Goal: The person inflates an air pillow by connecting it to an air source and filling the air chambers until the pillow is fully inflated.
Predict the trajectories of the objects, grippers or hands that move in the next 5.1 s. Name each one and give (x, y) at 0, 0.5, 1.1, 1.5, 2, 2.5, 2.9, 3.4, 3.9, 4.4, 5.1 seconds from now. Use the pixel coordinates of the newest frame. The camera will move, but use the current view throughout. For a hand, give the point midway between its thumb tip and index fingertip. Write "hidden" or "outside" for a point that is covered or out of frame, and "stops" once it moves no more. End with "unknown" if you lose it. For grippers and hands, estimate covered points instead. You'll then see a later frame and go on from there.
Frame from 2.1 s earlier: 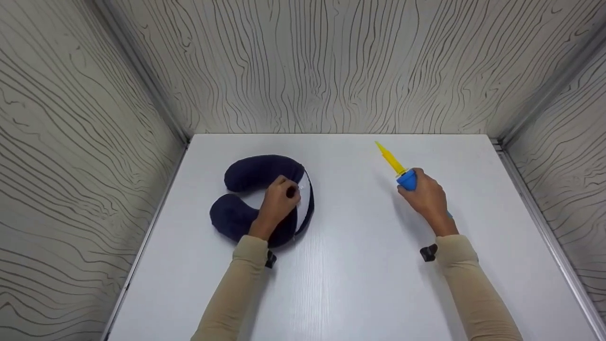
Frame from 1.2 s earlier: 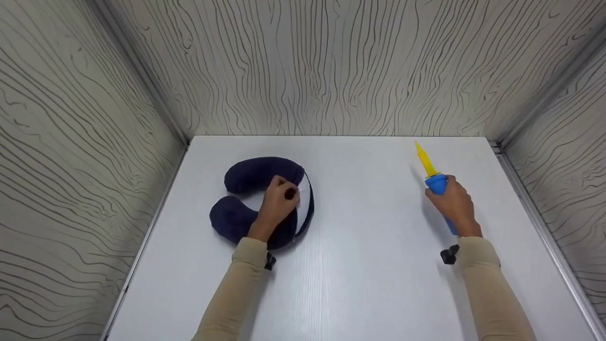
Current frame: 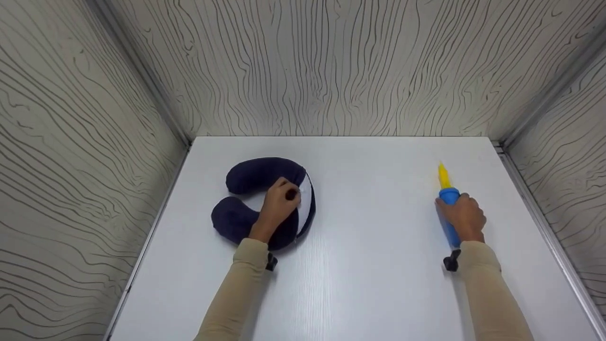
navy inflatable neck pillow: (269, 204) (269, 203) (269, 203) (269, 204) (271, 204) (280, 204) stops
left hand: (307, 201) (307, 201) (307, 201) (307, 201) (309, 201) (319, 202) stops
right hand: (456, 210) (457, 210) (461, 204) (446, 193) (407, 191) (358, 196) (337, 198) (332, 194) (327, 197) (324, 201) (323, 203)

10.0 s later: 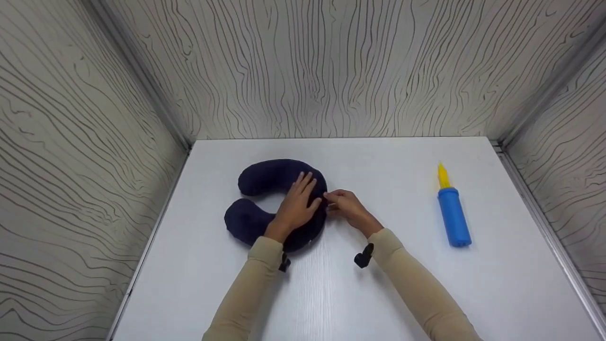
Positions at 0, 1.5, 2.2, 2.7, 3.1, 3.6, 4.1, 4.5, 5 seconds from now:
right hand: (331, 205) (325, 238) (321, 241) (325, 242) (328, 236) (332, 231) (333, 225) (333, 223) (334, 217)

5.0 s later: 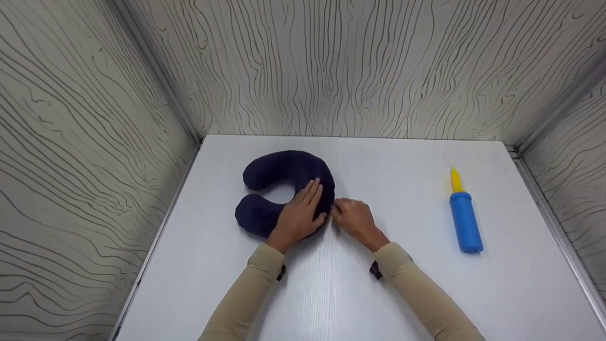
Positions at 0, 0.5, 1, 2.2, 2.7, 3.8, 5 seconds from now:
right hand: (342, 217) (343, 216) (344, 208) (337, 231) (339, 231) (345, 216) (349, 205)

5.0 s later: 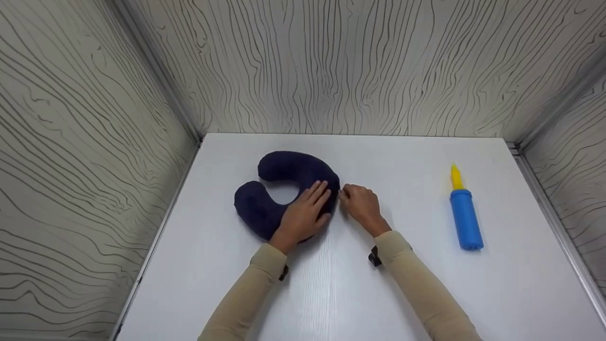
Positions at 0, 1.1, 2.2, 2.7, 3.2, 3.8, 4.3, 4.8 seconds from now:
left hand: (336, 210) (335, 202) (335, 202) (334, 203) (335, 204) (335, 203) (331, 201) (315, 203)
right hand: (349, 203) (342, 225) (341, 224) (343, 220) (352, 205) (352, 205) (352, 204) (349, 211)

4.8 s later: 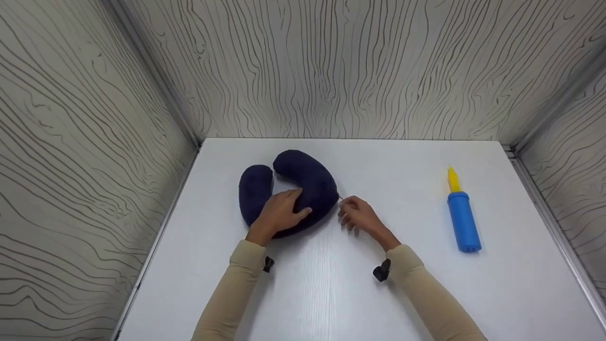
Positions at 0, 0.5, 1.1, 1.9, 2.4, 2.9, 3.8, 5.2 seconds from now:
navy inflatable neck pillow: (292, 198) (292, 199) (300, 203) (321, 201) (332, 197) (336, 200) (337, 184) (344, 169)
left hand: (313, 206) (313, 208) (323, 202) (319, 195) (304, 179) (307, 183) (303, 181) (313, 187)
right hand: (348, 214) (332, 219) (336, 209) (351, 195) (358, 189) (360, 189) (380, 177) (391, 186)

